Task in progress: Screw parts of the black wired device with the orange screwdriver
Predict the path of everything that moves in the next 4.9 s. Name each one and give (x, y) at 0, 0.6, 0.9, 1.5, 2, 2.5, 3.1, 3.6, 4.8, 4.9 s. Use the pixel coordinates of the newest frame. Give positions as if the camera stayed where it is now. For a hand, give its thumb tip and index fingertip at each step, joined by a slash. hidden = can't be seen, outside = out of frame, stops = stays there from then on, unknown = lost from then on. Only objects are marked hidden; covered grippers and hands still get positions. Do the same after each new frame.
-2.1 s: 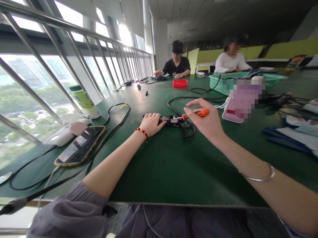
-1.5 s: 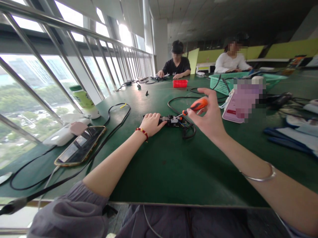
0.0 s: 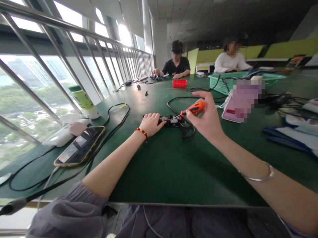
orange screwdriver: (193, 110) (194, 112) (192, 109) (194, 114) (195, 114) (196, 113) (175, 132) (169, 141) (175, 123) (180, 117)
black wired device: (165, 120) (165, 120) (165, 120) (165, 120) (166, 120) (166, 120) (155, 119) (127, 117) (134, 109) (143, 111)
left hand: (166, 122)/(160, 119) (166, 122)/(160, 119) (166, 122)/(160, 119) (166, 122)/(160, 119) (166, 122)/(160, 119) (167, 122)/(168, 116) (159, 121)/(153, 121) (132, 118)/(124, 116) (138, 110)/(135, 106) (148, 113)/(145, 108)
right hand: (187, 113)/(191, 96) (185, 113)/(193, 96) (187, 113)/(191, 97) (186, 111)/(192, 100) (186, 111)/(189, 104) (187, 111)/(189, 104) (171, 139)/(168, 135) (169, 149)/(163, 144) (174, 130)/(169, 125) (177, 125)/(173, 117)

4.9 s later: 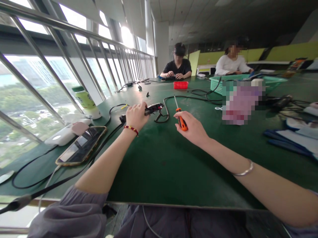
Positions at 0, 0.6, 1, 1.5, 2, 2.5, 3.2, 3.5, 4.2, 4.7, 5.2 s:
black wired device: (144, 112) (169, 119) (168, 119) (168, 119) (168, 120) (168, 123) stops
left hand: (149, 114)/(146, 109) (160, 117)/(161, 112) (137, 118)/(141, 118) (165, 129)/(166, 131) (168, 125)/(170, 126) (170, 120)/(172, 122) (171, 122)/(172, 123) (171, 123)/(173, 124) (172, 122)/(172, 122) (176, 125)/(179, 124) (174, 126)/(176, 127)
right hand: (178, 126)/(174, 119) (183, 124)/(181, 117) (183, 126)/(181, 120) (183, 126)/(181, 120) (183, 126)/(180, 121) (180, 128)/(178, 124) stops

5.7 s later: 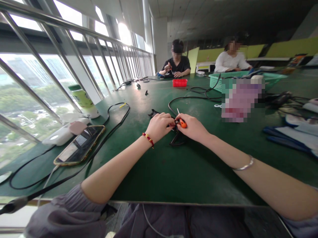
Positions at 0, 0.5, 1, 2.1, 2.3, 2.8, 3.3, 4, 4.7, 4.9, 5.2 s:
orange screwdriver: (182, 122) (191, 110) (195, 116) (190, 116) (188, 112) (187, 111) (187, 116) (185, 110) (190, 116) (188, 111) (190, 113)
left hand: (173, 126)/(173, 127) (172, 124)/(173, 118) (172, 125)/(172, 122) (171, 121)/(169, 120) stops
right hand: (178, 127)/(176, 122) (185, 110)/(188, 111) (191, 109)/(194, 118) (185, 113)/(187, 107) (186, 117)/(185, 104) (186, 116)/(185, 103) (183, 115)/(183, 107) (184, 116)/(182, 104) (181, 113)/(185, 111) (186, 114)/(186, 103) (184, 111)/(187, 111)

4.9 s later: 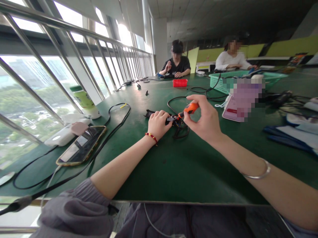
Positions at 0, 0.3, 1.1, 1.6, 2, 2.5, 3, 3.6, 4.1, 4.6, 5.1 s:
orange screwdriver: (188, 110) (191, 113) (186, 113) (189, 118) (190, 117) (190, 112) (188, 110) (189, 113) (187, 110) (189, 117) (189, 116)
left hand: (171, 121)/(169, 120) (171, 121)/(169, 120) (171, 121)/(169, 120) (171, 121)/(170, 120) (175, 123)/(174, 121) (171, 127)/(171, 125) (170, 129)/(172, 122) (169, 132)/(172, 122) stops
right hand: (186, 114)/(186, 103) (185, 110)/(188, 111) (184, 116)/(183, 105) (182, 116)/(182, 110) (184, 115)/(184, 109) (187, 112)/(187, 104) (186, 113)/(186, 102) (185, 112)/(186, 106) (186, 113)/(186, 102) (183, 114)/(185, 108) (184, 115)/(185, 110)

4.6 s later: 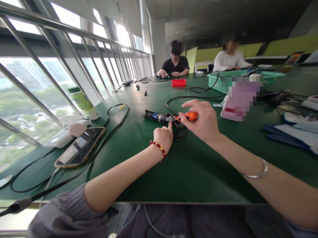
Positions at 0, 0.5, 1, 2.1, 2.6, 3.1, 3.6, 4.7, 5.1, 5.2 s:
right hand: (181, 115)/(183, 108) (182, 115)/(183, 110) (183, 115)/(185, 104) (182, 114)/(184, 110) (183, 113)/(184, 112) (181, 114)/(181, 112) (180, 116)/(180, 114) stops

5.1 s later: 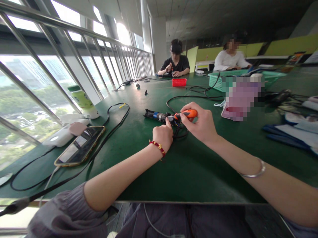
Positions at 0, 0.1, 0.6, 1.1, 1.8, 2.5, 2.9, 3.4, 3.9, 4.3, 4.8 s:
right hand: (182, 116)/(182, 115) (182, 116)/(182, 114) (182, 116)/(182, 114) (183, 115)/(182, 115) (182, 115)/(182, 114) (183, 117)/(182, 109) (180, 117)/(181, 114) (181, 117)/(182, 109) (180, 119)/(179, 108) (179, 119)/(179, 110) (178, 119)/(179, 112)

